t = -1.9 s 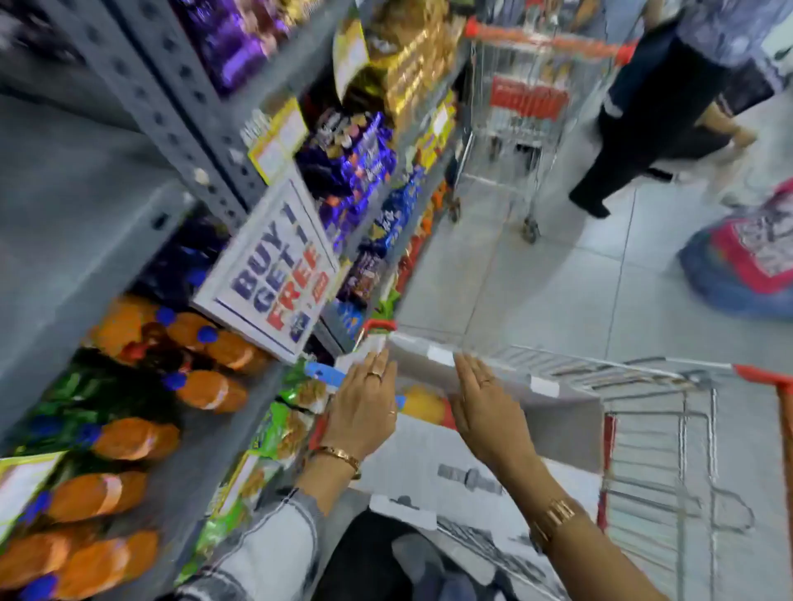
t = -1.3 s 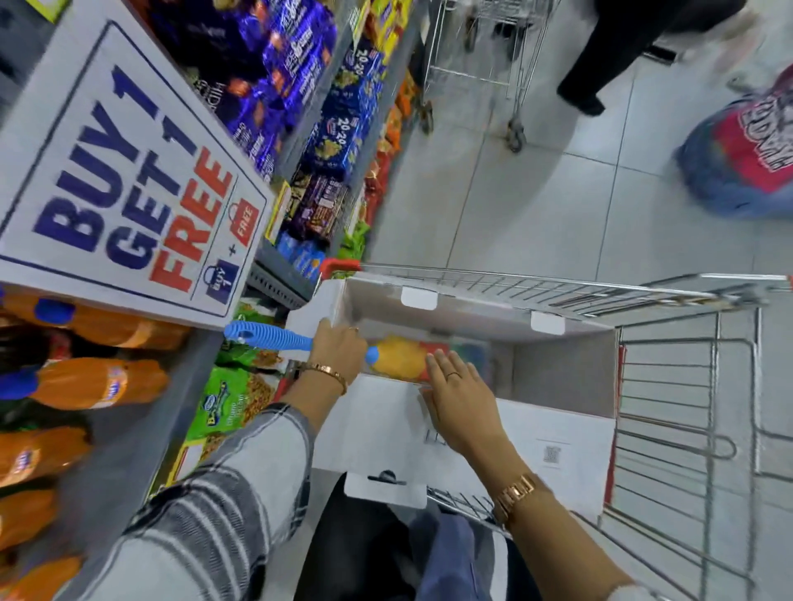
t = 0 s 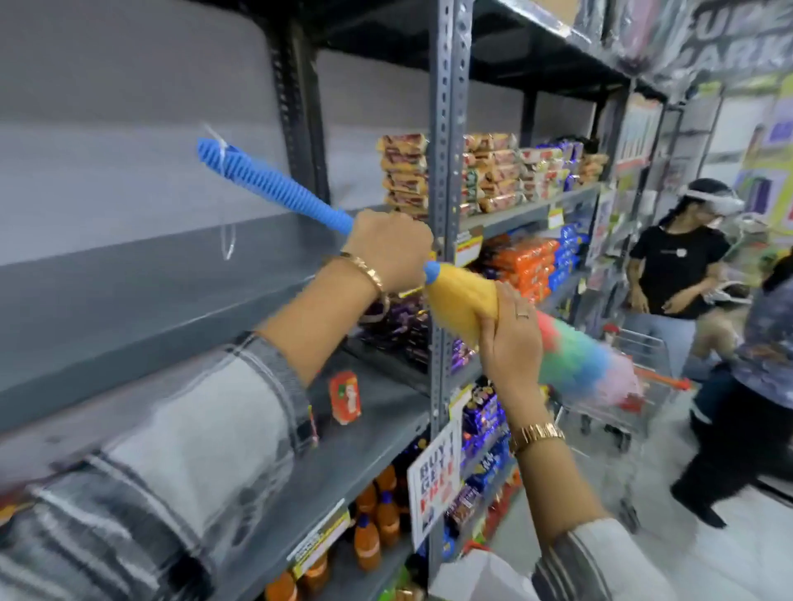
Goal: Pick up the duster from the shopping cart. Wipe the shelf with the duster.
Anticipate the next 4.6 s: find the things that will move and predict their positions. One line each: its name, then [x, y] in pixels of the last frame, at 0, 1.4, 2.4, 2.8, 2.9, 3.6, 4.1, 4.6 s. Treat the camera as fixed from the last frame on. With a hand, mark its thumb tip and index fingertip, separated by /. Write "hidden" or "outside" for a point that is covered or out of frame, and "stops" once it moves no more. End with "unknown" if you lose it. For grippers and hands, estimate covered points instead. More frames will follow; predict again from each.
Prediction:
rainbow duster with blue handle: [465, 302] outside outside hidden hidden hidden hidden hidden
left hand: [410, 252]/[401, 258] outside unknown
right hand: [481, 301]/[494, 282] [53, 273]/[80, 245] outside unknown

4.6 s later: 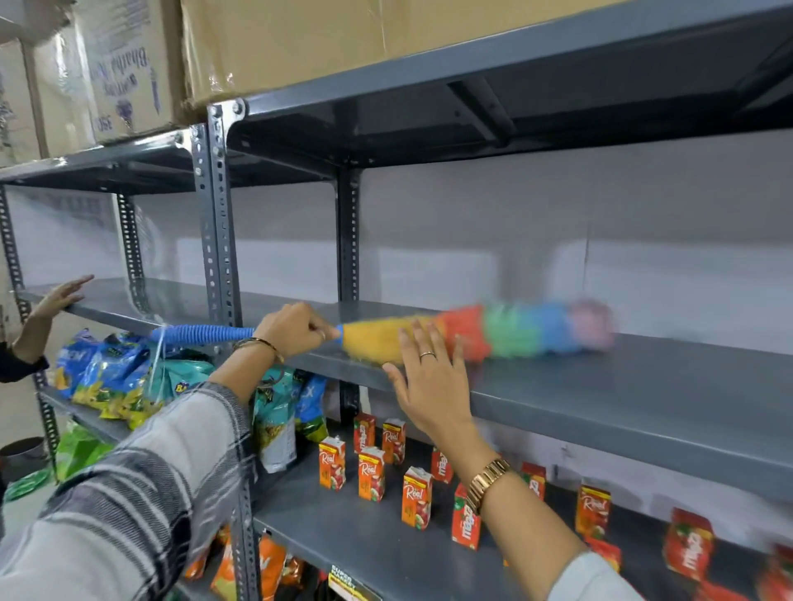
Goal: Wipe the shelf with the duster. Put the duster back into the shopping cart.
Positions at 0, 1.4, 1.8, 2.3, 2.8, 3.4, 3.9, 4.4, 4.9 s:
rainbow duster with blue handle: [375, 340] outside outside outside outside outside outside hidden hidden
left hand: [326, 336]/[327, 344] [741, 364]/[721, 365] [784, 372]/[753, 375] [744, 349]/[716, 360] outside/[741, 361] outside/[750, 318] outside unknown
right hand: [392, 362]/[412, 341] outside outside outside outside outside outside unknown

